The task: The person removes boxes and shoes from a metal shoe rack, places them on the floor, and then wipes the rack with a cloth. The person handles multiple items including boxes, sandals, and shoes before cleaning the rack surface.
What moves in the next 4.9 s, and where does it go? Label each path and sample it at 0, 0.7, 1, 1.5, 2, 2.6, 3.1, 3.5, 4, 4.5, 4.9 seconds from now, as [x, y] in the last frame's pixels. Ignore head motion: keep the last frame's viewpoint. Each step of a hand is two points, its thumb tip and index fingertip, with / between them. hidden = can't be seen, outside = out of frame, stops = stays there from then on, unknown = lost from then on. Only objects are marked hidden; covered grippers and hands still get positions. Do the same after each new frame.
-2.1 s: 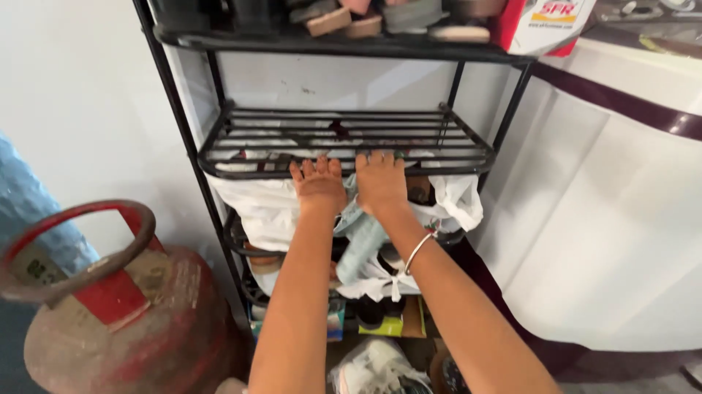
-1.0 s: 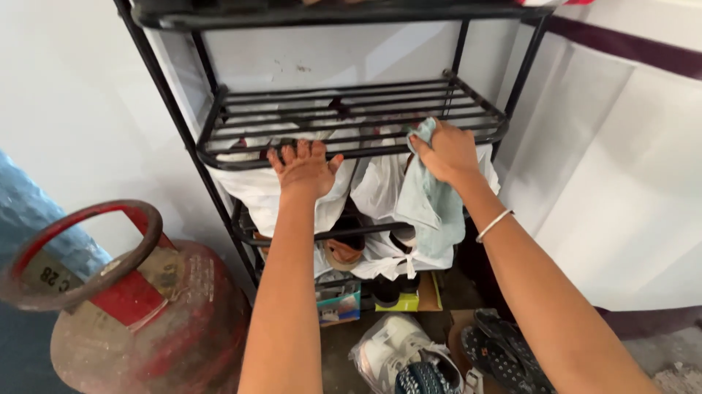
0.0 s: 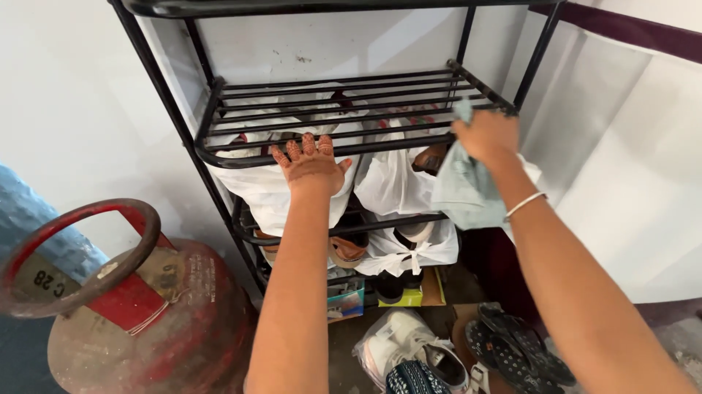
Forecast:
light blue cloth: [469, 177] [404, 194] [443, 186] [439, 203] [382, 204] [445, 197] [488, 190] [484, 193] [391, 147] [282, 122] [256, 151]
left hand: [348, 159]/[323, 136] [341, 163]/[322, 134] [340, 171]/[322, 133] [335, 189]/[323, 135] [345, 188]/[326, 139] [344, 165]/[331, 133] [426, 172]/[424, 132] [418, 175]/[419, 130] [358, 158]/[327, 175] [321, 143]/[304, 108] [244, 160]/[245, 140]
right hand: [453, 124]/[467, 131] [390, 132]/[412, 150] [436, 120]/[454, 112] [439, 150]/[444, 127] [355, 162]/[354, 139] [441, 153]/[430, 129] [502, 150]/[486, 129] [478, 147]/[468, 129] [388, 88]/[395, 83] [349, 142]/[340, 99] [278, 159]/[266, 137]

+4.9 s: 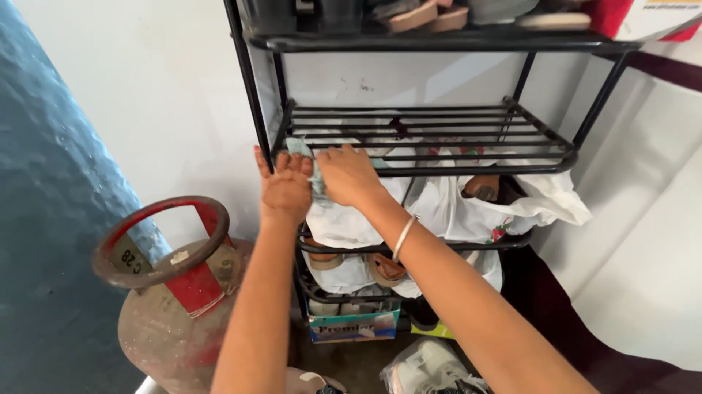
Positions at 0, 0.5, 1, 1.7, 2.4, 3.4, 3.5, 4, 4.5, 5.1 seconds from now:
light blue cloth: [315, 173] [325, 169] [485, 178] [518, 187] [330, 200] [445, 187] [472, 180] [506, 140] [397, 153] [490, 169]
left hand: [304, 179]/[306, 163] [323, 178]/[319, 161] [469, 165]/[459, 158] [506, 173]/[498, 163] [320, 174]/[315, 160] [430, 175]/[424, 160] [453, 171]/[446, 159] [383, 152]/[358, 138] [362, 163]/[348, 174] [379, 168]/[358, 168]
right hand: [334, 181]/[326, 161] [353, 180]/[342, 166] [502, 183]/[488, 161] [539, 186]/[527, 164] [346, 175]/[340, 158] [465, 180]/[449, 159] [487, 179]/[471, 158] [527, 143]/[528, 136] [368, 157]/[357, 136] [473, 164]/[459, 144]

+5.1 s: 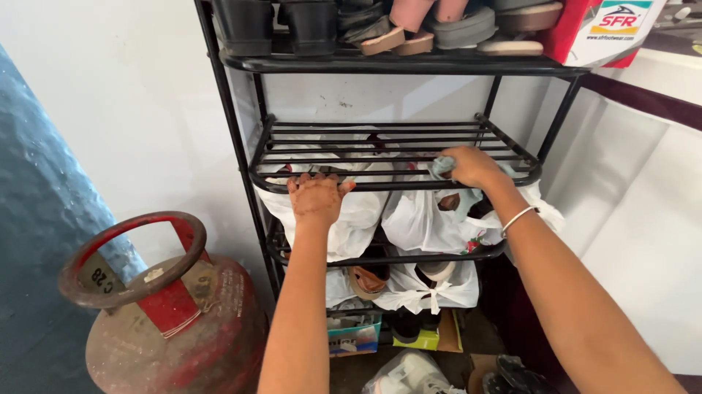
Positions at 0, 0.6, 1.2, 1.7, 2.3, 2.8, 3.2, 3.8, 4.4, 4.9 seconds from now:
light blue cloth: [461, 181] [357, 177] [370, 182] [298, 167] [308, 181] [301, 170] [364, 180] [418, 181] [490, 184] [422, 182]
left hand: [355, 182]/[336, 182] [352, 184]/[325, 170] [339, 183]/[300, 162] [325, 181]/[260, 155] [323, 196]/[252, 177] [336, 191]/[270, 171] [336, 188]/[288, 167] [396, 191]/[384, 161] [396, 196]/[390, 167] [398, 205]/[388, 169]
right hand: [445, 176]/[431, 158] [342, 176]/[341, 164] [341, 184]/[347, 163] [291, 172]/[290, 160] [280, 184]/[276, 166] [290, 175]/[279, 163] [348, 183]/[344, 168] [396, 177]/[385, 161] [472, 180]/[474, 159] [398, 178]/[397, 164]

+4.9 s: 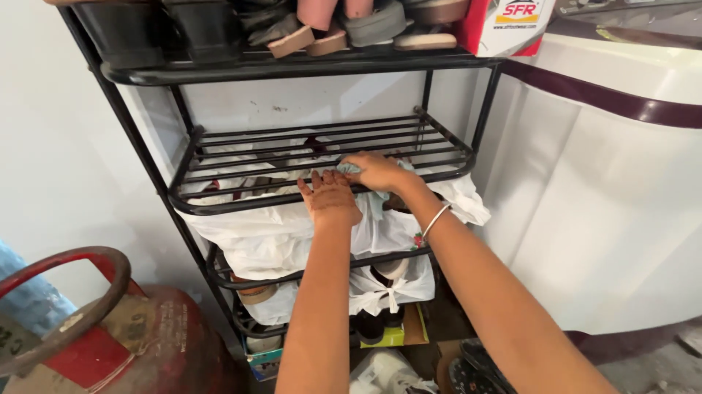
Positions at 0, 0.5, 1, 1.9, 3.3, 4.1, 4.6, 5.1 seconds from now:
light blue cloth: [371, 181] [441, 168] [362, 173] [423, 154] [432, 159] [382, 165] [278, 179] [277, 175]
left hand: [347, 207]/[334, 171] [349, 202]/[339, 167] [350, 208]/[330, 160] [380, 169]/[350, 156] [373, 172]/[355, 160] [370, 157]/[377, 142] [249, 180]/[260, 158] [256, 176]/[257, 157]
right hand: [346, 179]/[344, 164] [427, 161]/[427, 146] [346, 165]/[336, 155] [425, 153]/[427, 137] [430, 158]/[430, 144] [390, 139]/[385, 136] [358, 160]/[361, 160] [337, 172]/[345, 158]

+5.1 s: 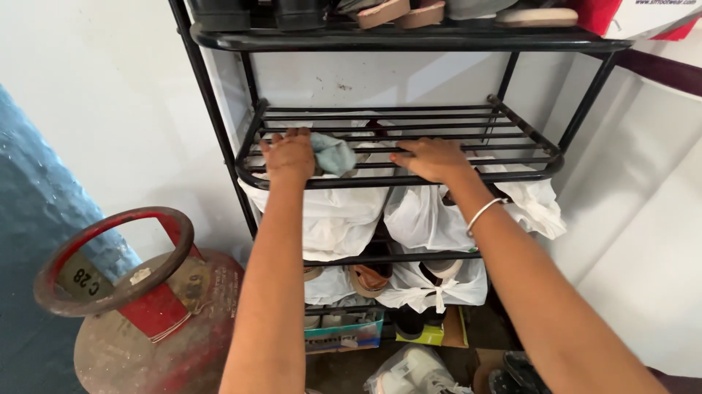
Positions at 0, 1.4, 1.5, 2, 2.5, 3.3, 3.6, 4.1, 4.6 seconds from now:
light blue cloth: [327, 154] [391, 156] [384, 156] [372, 154] [393, 155] [428, 154] [459, 153] [446, 131] [445, 135]
left hand: [306, 153]/[308, 133] [372, 150]/[376, 142] [358, 154]/[364, 141] [350, 155]/[345, 144] [393, 161]/[380, 130] [386, 162]/[375, 157] [392, 163]/[382, 156] [395, 156]/[384, 159] [405, 158]/[388, 160]
right hand: [391, 156]/[400, 142] [400, 142]/[398, 130] [391, 144]/[395, 131] [385, 150]/[394, 124] [393, 161]/[387, 134] [411, 159]/[409, 143] [459, 157]/[456, 140] [448, 141]/[448, 126] [443, 130]/[458, 127]

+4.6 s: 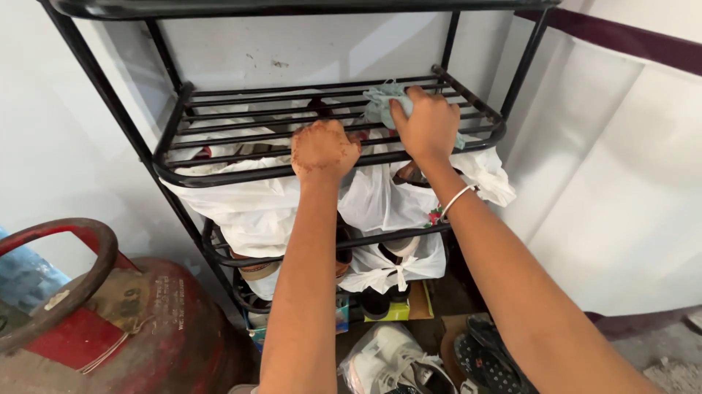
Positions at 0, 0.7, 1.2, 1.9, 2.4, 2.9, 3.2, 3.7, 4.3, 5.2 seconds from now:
light blue cloth: [395, 107] [397, 108] [393, 108] [415, 99] [395, 117] [380, 131] [372, 132] [375, 127] [379, 122] [278, 131]
left hand: [354, 135]/[337, 139] [362, 133]/[339, 136] [362, 137]/[342, 140] [383, 155]/[351, 132] [367, 157]/[326, 135] [327, 153]/[286, 134] [340, 157]/[301, 131] [357, 150]/[320, 133] [337, 147]/[310, 133] [276, 151]/[236, 131]
right hand: [392, 102]/[408, 98] [395, 100]/[412, 99] [391, 101]/[406, 99] [421, 103]/[435, 90] [401, 119]/[405, 99] [362, 147]/[371, 125] [367, 140]/[368, 119] [393, 115]/[397, 117] [369, 121]/[378, 100] [276, 138]/[264, 118]

